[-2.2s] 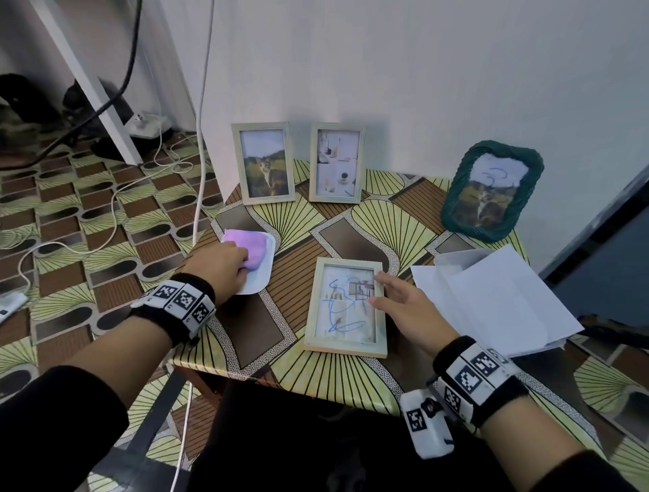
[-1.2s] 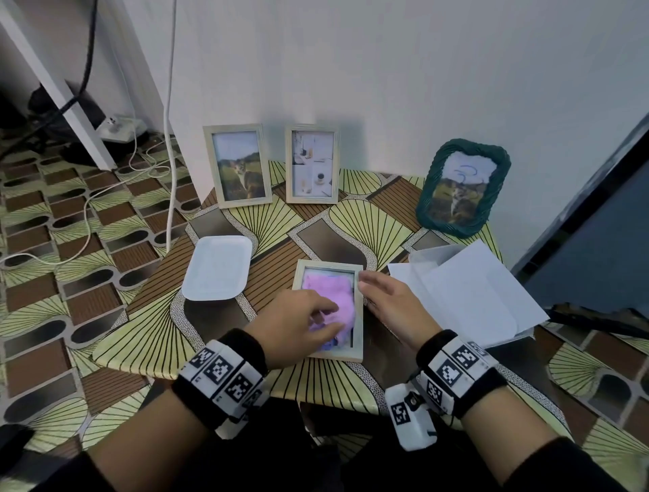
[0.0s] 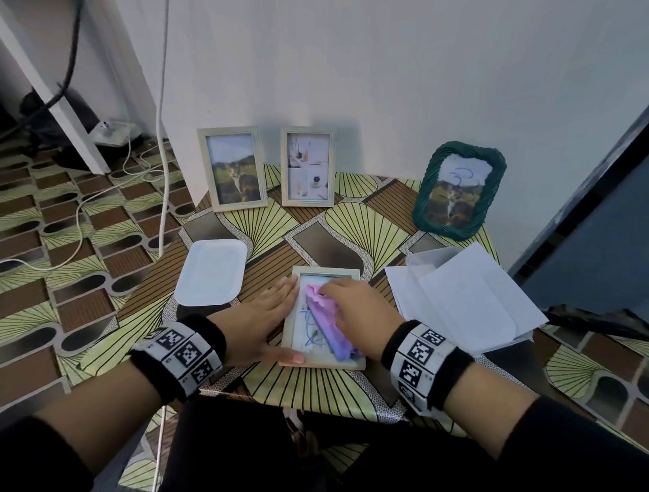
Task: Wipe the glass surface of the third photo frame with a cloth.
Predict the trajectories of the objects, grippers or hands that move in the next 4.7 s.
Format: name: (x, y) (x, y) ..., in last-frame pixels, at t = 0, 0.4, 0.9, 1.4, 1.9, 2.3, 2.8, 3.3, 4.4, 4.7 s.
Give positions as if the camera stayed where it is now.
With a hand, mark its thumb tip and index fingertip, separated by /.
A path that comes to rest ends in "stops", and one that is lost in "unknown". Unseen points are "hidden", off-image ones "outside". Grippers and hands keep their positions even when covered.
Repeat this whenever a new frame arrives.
pink and purple cloth: (328, 321) (320, 300) (316, 290) (316, 332) (328, 294) (312, 301) (322, 334) (332, 306) (327, 341) (330, 327)
right hand: (335, 319)/(319, 293) (319, 325)/(312, 288) (336, 314)/(314, 274) (327, 341)/(297, 337) (341, 309)/(330, 307) (323, 315)/(309, 303) (336, 351)/(303, 349) (349, 312)/(336, 316) (337, 341)/(343, 350) (340, 324)/(340, 323)

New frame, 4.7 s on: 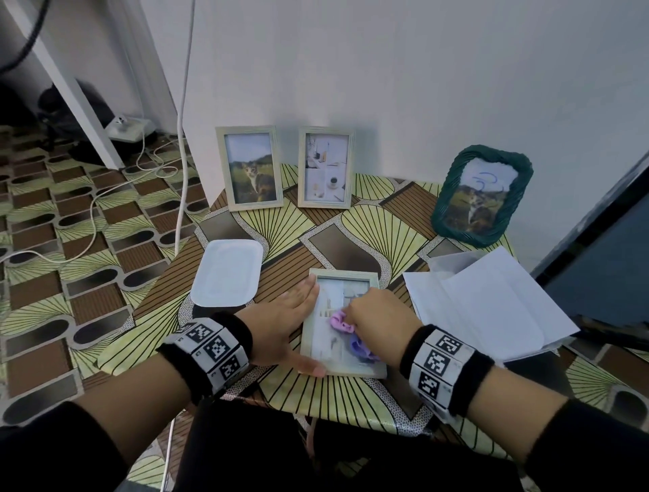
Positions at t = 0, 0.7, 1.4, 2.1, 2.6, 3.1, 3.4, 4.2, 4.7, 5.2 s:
pink and purple cloth: (348, 333) (334, 332) (353, 325) (345, 310) (356, 313) (344, 253) (307, 278) (316, 310) (318, 319) (328, 349)
left hand: (322, 375)/(317, 283) (322, 375)/(320, 283) (322, 375)/(319, 282) (323, 377)/(325, 279) (341, 313)/(358, 264) (344, 261)/(349, 252) (308, 291)/(305, 279) (320, 339)/(332, 295) (313, 352)/(327, 293) (306, 357)/(351, 353)
right hand: (358, 330)/(358, 329) (335, 318)/(334, 332) (362, 311)/(367, 323) (334, 292)/(332, 273) (403, 293)/(382, 299) (396, 298)/(382, 301) (384, 309)/(383, 300) (357, 372)/(372, 286) (358, 374)/(373, 280) (365, 378)/(370, 284)

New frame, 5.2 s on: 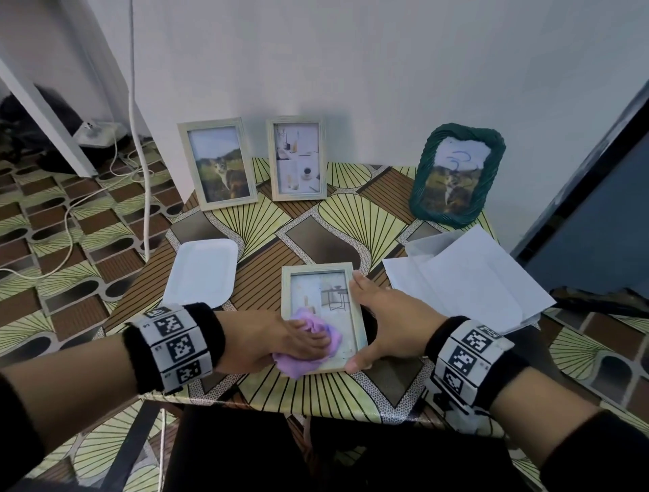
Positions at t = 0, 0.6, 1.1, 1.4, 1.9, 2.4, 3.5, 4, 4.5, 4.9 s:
pink and purple cloth: (307, 343) (328, 321) (320, 287) (310, 288) (303, 338) (273, 281) (192, 266) stops
light wooden photo frame with furniture collage: (323, 317) (323, 318) (323, 317) (322, 316) (321, 317) (318, 314) (318, 315) (326, 271) (353, 199) (375, 129)
left hand: (285, 353)/(331, 345) (312, 333)/(356, 323) (308, 299)/(336, 276) (314, 292)/(328, 282) (287, 343)/(325, 342) (260, 286)/(288, 271) (286, 307)/(276, 302) (286, 273)/(293, 261) (316, 188)/(325, 149) (344, 131)/(338, 84)
right hand: (347, 369)/(348, 273) (348, 373)/(349, 277) (344, 370)/(353, 277) (342, 367)/(353, 276) (341, 368)/(346, 276) (338, 368)/(343, 277) (351, 303)/(359, 288) (369, 250)/(364, 240) (408, 173)/(386, 163) (410, 109)/(403, 98)

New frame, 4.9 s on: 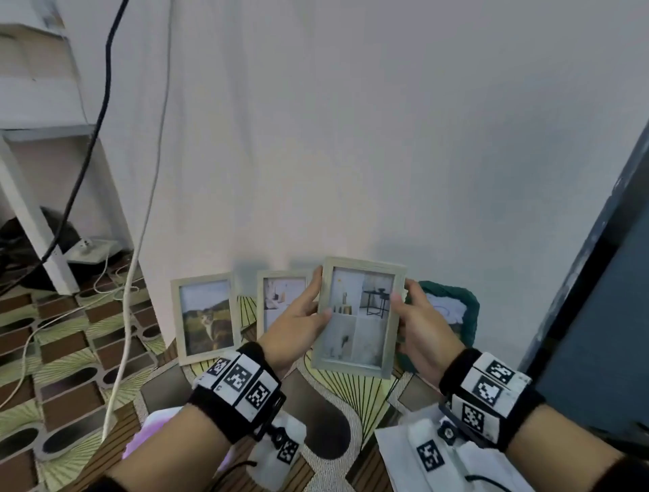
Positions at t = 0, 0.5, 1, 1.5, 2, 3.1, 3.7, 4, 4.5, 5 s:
pink and purple cloth: (147, 438) (147, 438) (147, 438) (205, 444) (201, 452) (159, 460) (225, 442) outside (308, 490) (293, 458)
light wooden photo frame with furniture collage: (359, 317) (357, 315) (345, 349) outside outside outside outside outside stops
left hand: (330, 309)/(323, 265) (334, 298)/(332, 269) (308, 322)/(321, 296) (213, 474)/(217, 418) (199, 474)/(212, 445) outside/(170, 454) (222, 484)/(228, 477) outside outside/(339, 488) outside/(297, 480)
right hand: (389, 290)/(382, 279) (382, 302)/(373, 294) (378, 320)/(362, 316) (350, 452)/(334, 457) (332, 491)/(331, 490) outside/(330, 474) outside/(341, 467) outside/(342, 464) outside/(335, 468) outside/(340, 463)

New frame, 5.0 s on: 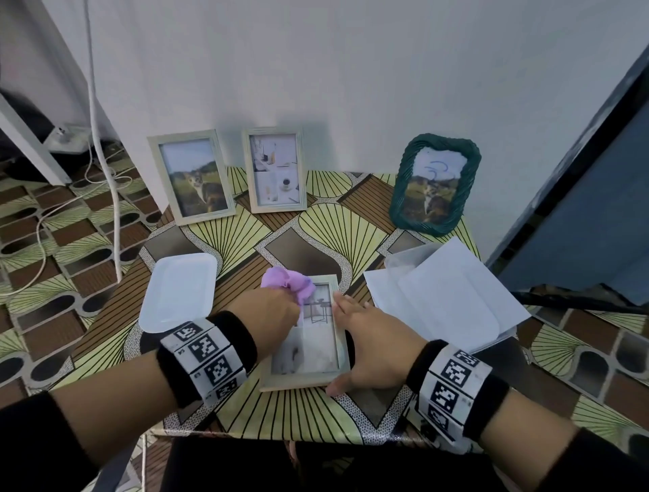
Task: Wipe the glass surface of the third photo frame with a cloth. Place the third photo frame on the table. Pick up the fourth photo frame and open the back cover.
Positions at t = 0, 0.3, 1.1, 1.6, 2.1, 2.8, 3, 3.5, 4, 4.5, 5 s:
pink and purple cloth: (288, 285) (287, 315) (165, 280) stops
light wooden photo frame with furniture collage: (306, 332) (304, 332) (305, 327) (303, 295) (337, 168) (361, 148) (357, 156) (354, 169) stops
green woven photo frame: (435, 185) (435, 185) (435, 185) (435, 185) (435, 185) (435, 185) (435, 185) (435, 185) (435, 185) (429, 190) (438, 165)
left hand: (284, 312)/(294, 305) (269, 329)/(289, 336) (220, 299)/(222, 279) (272, 288)/(281, 287) (298, 158)/(316, 138) (346, 138)/(332, 114) (344, 150)/(329, 121) (341, 163)/(325, 134) (347, 134)/(350, 118) (412, 177)/(404, 147) (407, 162)/(412, 130)
right hand: (323, 389)/(330, 290) (322, 392)/(330, 289) (328, 311)/(339, 317) (332, 288)/(337, 272) (374, 158)/(378, 128) (390, 135)/(385, 129) (385, 141)/(380, 137) (381, 156)/(376, 158) (408, 117)/(395, 125) (493, 170)/(494, 168) (484, 161)/(475, 145)

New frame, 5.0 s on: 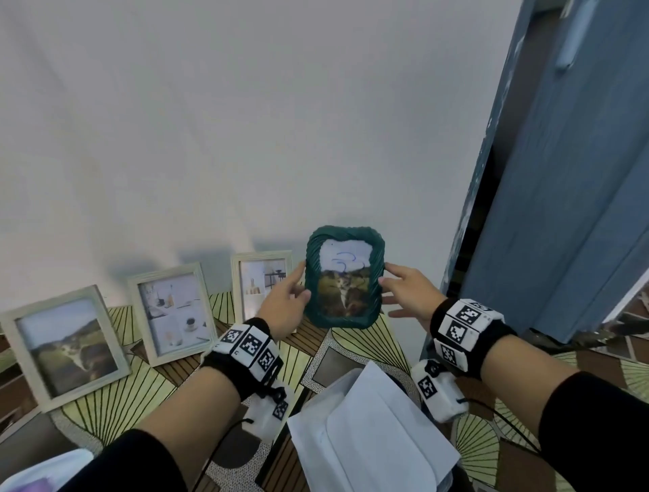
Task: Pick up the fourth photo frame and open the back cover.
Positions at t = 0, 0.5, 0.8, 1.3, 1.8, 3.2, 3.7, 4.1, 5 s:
green woven photo frame: (344, 277) (265, 298) (217, 427) outside outside outside outside outside outside
left hand: (308, 289)/(307, 256) (176, 342)/(172, 278) outside/(110, 426) outside outside outside outside outside outside
right hand: (378, 277)/(367, 264) (309, 294)/(305, 261) (256, 419)/(245, 389) outside outside/(250, 484) outside outside outside outside

